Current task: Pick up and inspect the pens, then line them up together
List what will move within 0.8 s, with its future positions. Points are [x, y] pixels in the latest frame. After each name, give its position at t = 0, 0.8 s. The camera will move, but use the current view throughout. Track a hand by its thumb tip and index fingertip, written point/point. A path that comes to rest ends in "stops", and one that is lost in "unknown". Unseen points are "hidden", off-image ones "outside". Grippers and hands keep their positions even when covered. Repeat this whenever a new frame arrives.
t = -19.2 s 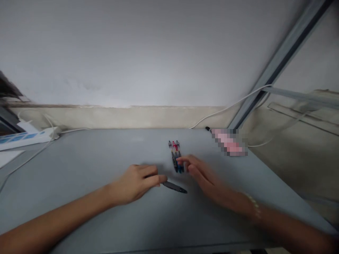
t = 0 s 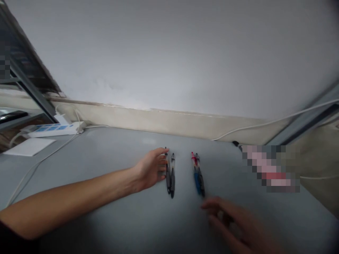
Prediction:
blue and pink pen: [196, 174] [189, 176]
black gel pen: [200, 175] [211, 177]
left hand: [169, 150]/[171, 158] [165, 204]/[171, 201]
right hand: [211, 208]/[199, 204] [203, 206]/[193, 202]

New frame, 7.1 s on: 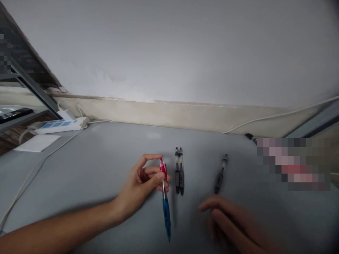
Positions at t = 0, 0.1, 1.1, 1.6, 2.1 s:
blue and pink pen: [165, 198] [166, 198] [167, 195] [166, 198] [167, 185]
left hand: [165, 172]/[161, 160] [166, 173]/[161, 161] [165, 169]/[158, 161] [164, 169]/[158, 161] [167, 157]/[159, 150]

